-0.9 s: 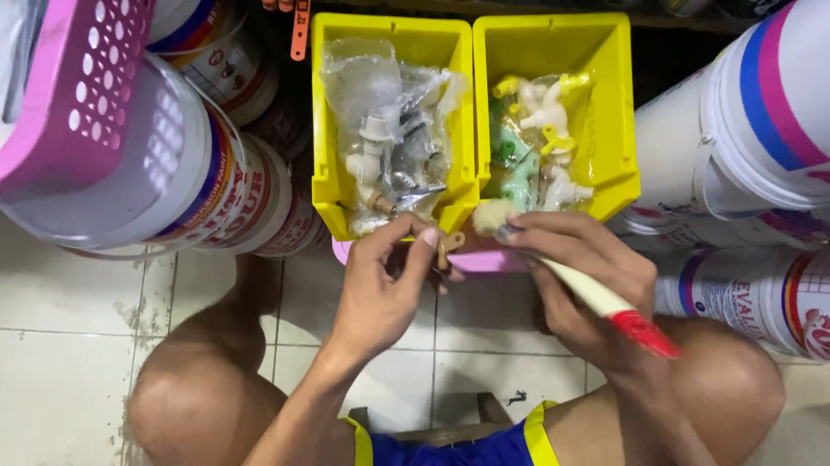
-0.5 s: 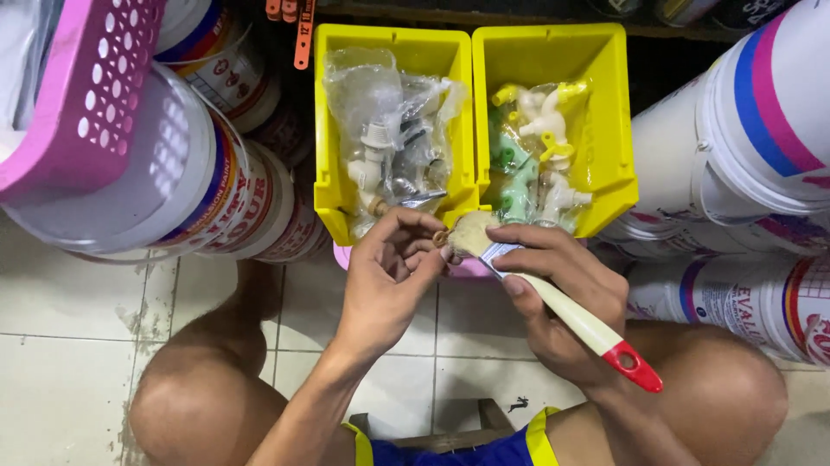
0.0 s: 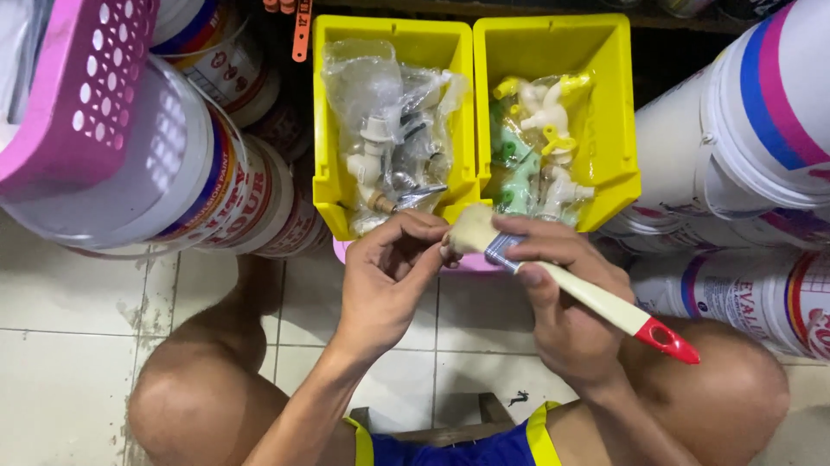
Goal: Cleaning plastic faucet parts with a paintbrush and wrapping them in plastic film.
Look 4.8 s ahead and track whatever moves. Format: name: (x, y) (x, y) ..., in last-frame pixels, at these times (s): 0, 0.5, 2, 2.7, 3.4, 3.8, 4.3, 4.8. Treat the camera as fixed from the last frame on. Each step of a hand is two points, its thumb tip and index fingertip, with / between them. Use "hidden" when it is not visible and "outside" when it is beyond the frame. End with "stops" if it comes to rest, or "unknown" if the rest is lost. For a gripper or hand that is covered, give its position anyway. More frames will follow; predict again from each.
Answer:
cream paintbrush with red tip: (571, 285) (560, 301) (592, 290) (595, 268) (560, 303) (550, 300) (533, 314) (528, 311)
small brown plastic faucet part: (447, 249) hidden (453, 241) (464, 242) (448, 250) (439, 245) (427, 237) (437, 238)
left hand: (443, 245)/(442, 241) (440, 242)/(438, 242) (446, 249)/(453, 243) (449, 252)/(439, 245) (439, 251)/(431, 250) (435, 242)/(416, 238) (434, 241)/(413, 235) (441, 250)/(427, 214)
right hand: (527, 266)/(503, 261) (522, 278)/(497, 268) (551, 272)/(525, 257) (556, 249)/(527, 237) (511, 283)/(498, 276) (499, 284)/(487, 269) (492, 296)/(475, 283) (492, 294)/(473, 274)

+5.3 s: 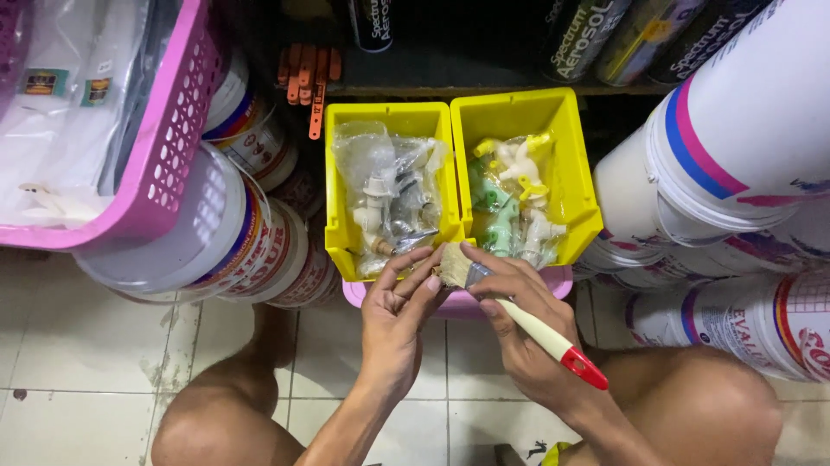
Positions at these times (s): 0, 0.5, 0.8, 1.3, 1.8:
cream paintbrush with red tip: (521, 318) (541, 318) (545, 335) (606, 452) outside
small brown plastic faucet part: (437, 271) (439, 269) (438, 285) (471, 389) (451, 416)
left hand: (437, 280)/(430, 251) (446, 285)/(439, 257) (445, 302)/(440, 271) (464, 399)/(469, 377) (453, 436)/(451, 396)
right hand: (482, 304)/(467, 293) (504, 307)/(482, 301) (512, 322)/(488, 314) (559, 440)/(532, 416) outside

